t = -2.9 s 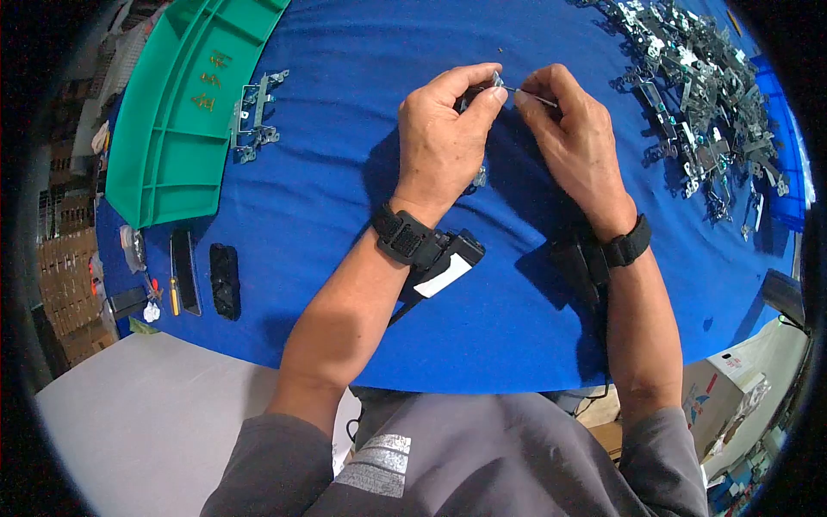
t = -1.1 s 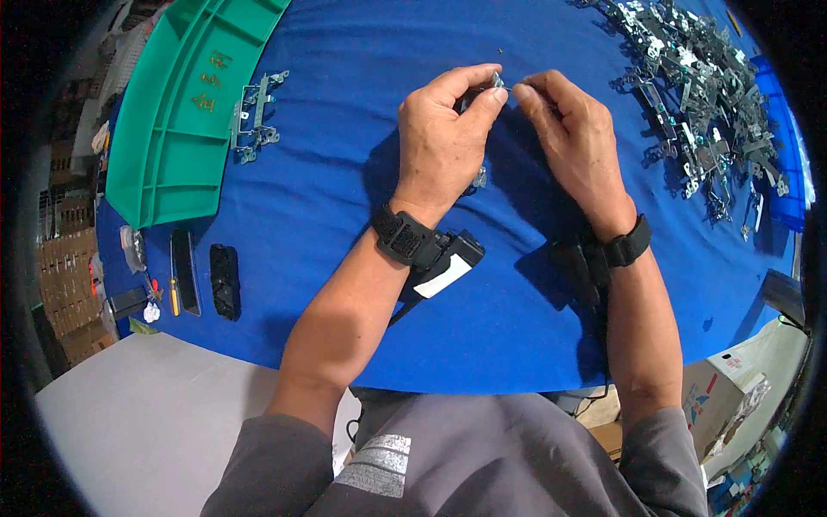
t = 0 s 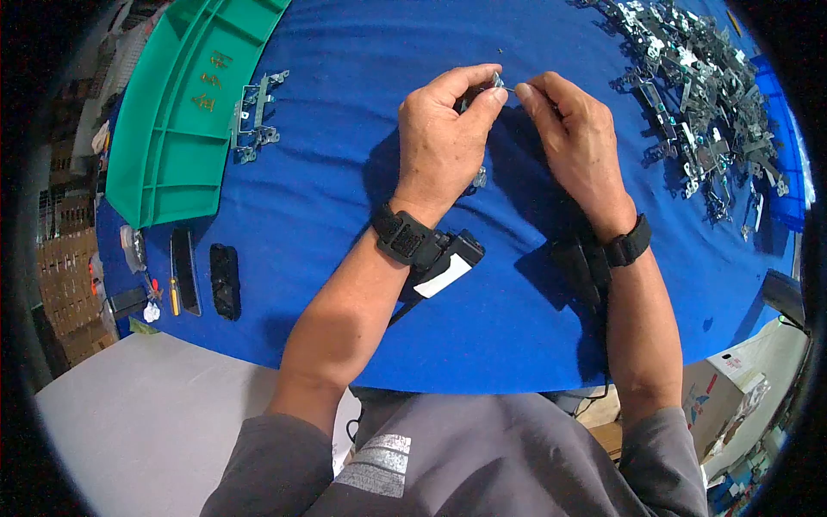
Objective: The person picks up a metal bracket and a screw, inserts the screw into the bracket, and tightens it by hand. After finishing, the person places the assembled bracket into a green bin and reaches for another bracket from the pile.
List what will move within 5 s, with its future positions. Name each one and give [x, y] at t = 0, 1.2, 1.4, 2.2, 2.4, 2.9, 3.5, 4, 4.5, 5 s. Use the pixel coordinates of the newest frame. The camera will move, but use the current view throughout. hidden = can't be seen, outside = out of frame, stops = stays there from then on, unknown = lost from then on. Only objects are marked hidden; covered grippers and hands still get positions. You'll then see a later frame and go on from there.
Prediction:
thin metal screwdriver: [525, 92] [524, 91] [533, 98] [531, 98] [525, 92] [531, 96] [533, 100] [538, 98] [545, 99] [533, 98]

